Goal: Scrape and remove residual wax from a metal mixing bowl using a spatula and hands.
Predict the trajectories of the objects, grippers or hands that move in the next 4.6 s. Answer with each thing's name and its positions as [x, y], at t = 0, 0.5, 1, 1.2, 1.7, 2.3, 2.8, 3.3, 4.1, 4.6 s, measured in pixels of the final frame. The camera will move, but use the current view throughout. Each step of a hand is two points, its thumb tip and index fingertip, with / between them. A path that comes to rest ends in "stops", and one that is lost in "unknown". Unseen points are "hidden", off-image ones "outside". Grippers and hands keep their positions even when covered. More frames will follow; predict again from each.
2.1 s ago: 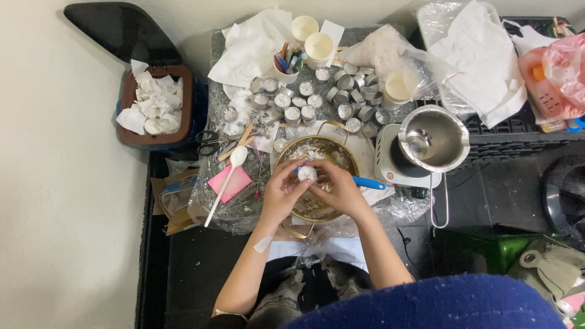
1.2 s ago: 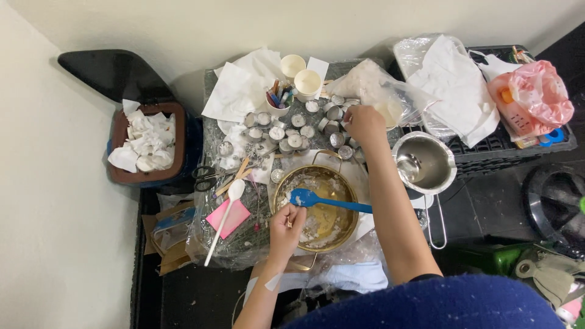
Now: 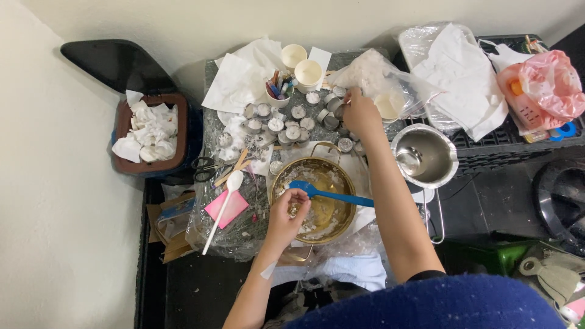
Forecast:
aluminum tealight cup: [348, 99] [318, 173] [294, 193] [279, 188] [290, 185] [297, 182] [294, 183] [294, 183] [290, 182] [296, 185]
blue silicone spatula: [335, 196] [335, 196] [335, 196] [338, 195] [362, 190] [344, 185] [342, 181] [337, 177] [351, 181] [325, 160]
gold two-handled metal bowl: [314, 200] [314, 200] [314, 200] [314, 200] [315, 196] [313, 189] [308, 186] [306, 184] [311, 189] [307, 186]
left hand: [309, 202]/[305, 197] [299, 200]/[293, 184] [303, 202]/[292, 181] [270, 190]/[273, 178] [291, 187]/[289, 177] [300, 185]/[293, 174] [297, 186]/[289, 175] [298, 186]/[290, 175] [294, 185]/[286, 175] [300, 189]/[291, 177]
right hand: [349, 105]/[349, 99] [311, 175]/[306, 171] [305, 194]/[296, 189] [306, 189]/[310, 176] [342, 176]/[342, 177] [318, 167]/[326, 166] [309, 164]/[312, 159] [304, 160]/[306, 155] [321, 167]/[326, 164] [312, 158]/[309, 153]

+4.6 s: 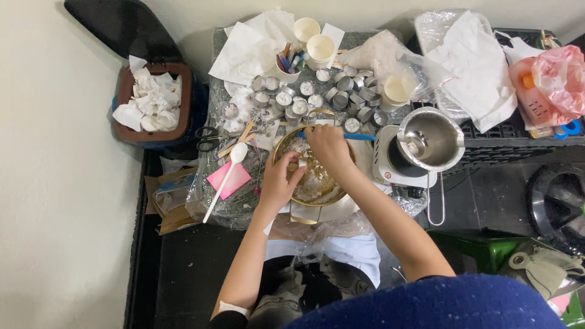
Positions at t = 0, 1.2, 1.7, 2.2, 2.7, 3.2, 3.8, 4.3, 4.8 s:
aluminum tealight cup: [302, 164] [306, 169] [304, 166] [292, 160] [286, 159] [297, 154] [314, 159] stops
blue silicone spatula: [338, 136] [345, 137] [340, 131] [341, 142] [344, 159] [351, 156] [345, 162] [345, 162] [340, 166]
left hand: [305, 168]/[297, 156] [309, 174]/[302, 161] [307, 172]/[300, 160] [295, 163]/[289, 153] [282, 161]/[280, 151] [291, 158]/[290, 149] [304, 159]/[308, 148] [307, 162]/[311, 151] [301, 161]/[308, 152]
right hand: [318, 139]/[316, 134] [306, 143]/[315, 139] [299, 147]/[302, 142] [306, 157]/[301, 144] [319, 153]/[312, 148] [324, 148]/[328, 140] [326, 156]/[328, 142] [320, 160]/[331, 140] [323, 153]/[321, 146]

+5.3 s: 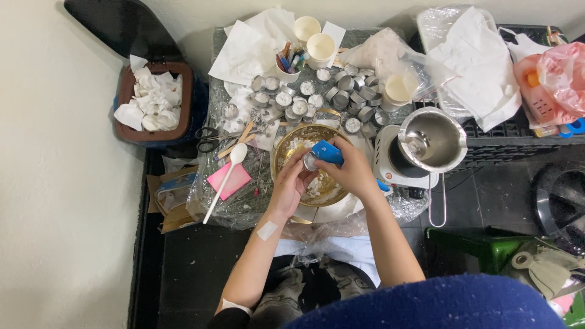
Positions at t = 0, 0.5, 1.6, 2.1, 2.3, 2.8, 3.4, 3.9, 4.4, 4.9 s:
aluminum tealight cup: [310, 162] [282, 155] [275, 158] [277, 157] [281, 158] [281, 158] [283, 160] [280, 161] [296, 161] [295, 160]
blue silicone spatula: [349, 167] [370, 171] [333, 152] [352, 165] [363, 171] [363, 176] [339, 182] [336, 167] [355, 155] [342, 157]
left hand: [299, 161]/[308, 150] [270, 156]/[278, 144] [265, 162]/[267, 150] [267, 161]/[271, 151] [272, 161]/[275, 151] [274, 163]/[274, 151] [275, 165]/[275, 154] [273, 166]/[273, 155] [287, 161]/[291, 152] [283, 158]/[291, 148]
right hand: [315, 161]/[326, 149] [326, 164]/[335, 158] [299, 149]/[301, 143] [311, 171]/[310, 167] [332, 170]/[331, 169] [325, 187]/[324, 180] [300, 180]/[308, 179] [287, 174]/[309, 174] [300, 152]/[321, 157] [291, 156]/[312, 143]

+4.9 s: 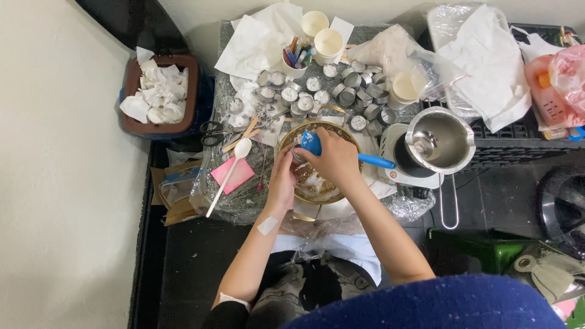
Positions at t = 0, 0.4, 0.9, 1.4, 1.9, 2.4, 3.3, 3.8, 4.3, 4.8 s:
aluminum tealight cup: [299, 155] [296, 153] [278, 150] [280, 149] [293, 151] [310, 155] [311, 159] [313, 162] [314, 165] [312, 167]
left hand: [287, 153]/[295, 143] [283, 152]/[294, 142] [267, 150]/[279, 141] [267, 149]/[278, 139] [281, 151]/[289, 141] [296, 154]/[308, 144] [307, 159]/[310, 147] [316, 168]/[316, 148] [304, 162]/[313, 149] [309, 163]/[312, 148]
right hand: [295, 152]/[317, 139] [313, 137]/[317, 134] [303, 168]/[296, 147] [295, 183]/[292, 181] [320, 152]/[321, 145] [318, 152]/[315, 144] [319, 159]/[311, 149] [318, 159]/[317, 155] [316, 163]/[316, 157] [336, 143]/[335, 134]

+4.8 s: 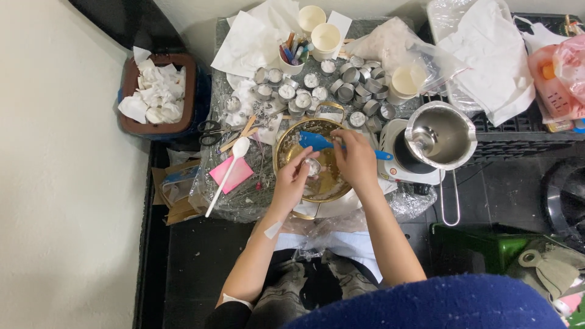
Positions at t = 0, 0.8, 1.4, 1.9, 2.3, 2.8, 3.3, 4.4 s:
aluminum tealight cup: [311, 167] [298, 167] [293, 166] [289, 163] [290, 160] [288, 159] stops
blue silicone spatula: [346, 148] [343, 161] stops
left hand: [308, 163]/[311, 147] [294, 159]/[301, 151] [285, 157]/[296, 149] [264, 153]/[289, 147] [268, 153]/[291, 148] [267, 151]/[291, 147] stops
right hand: [335, 142]/[334, 133] [340, 129]/[345, 128] [315, 145]/[318, 136] [315, 143]/[314, 139] [308, 145]/[313, 137] [307, 141]/[309, 139] [318, 137]/[315, 135] [315, 139]/[318, 137]

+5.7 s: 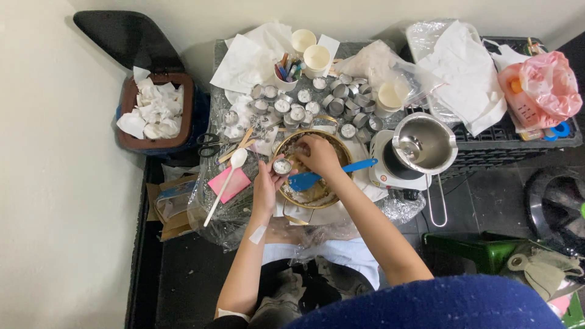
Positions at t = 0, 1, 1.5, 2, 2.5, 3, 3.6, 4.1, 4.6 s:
aluminum tealight cup: [282, 166] [282, 168] [281, 170] [282, 170] [282, 170] [280, 168] [282, 168] [290, 170] [298, 171]
blue silicone spatula: [334, 173] [337, 159] [331, 151] [336, 159] [340, 156] [341, 162] stops
left hand: [260, 162]/[283, 155] [266, 165]/[284, 158] [260, 165]/[283, 158] [259, 165]/[284, 159] [259, 166]/[284, 159] [260, 166]/[278, 157] [262, 166]/[279, 157] [292, 171]/[303, 162] [295, 169]/[293, 151]
right hand: [298, 156]/[298, 145] [323, 165]/[313, 157] [317, 161]/[307, 155] [318, 173]/[314, 170] [317, 169]/[308, 152] [308, 201]/[286, 195] [303, 199]/[302, 195] [307, 180]/[304, 173] [323, 179]/[319, 161]

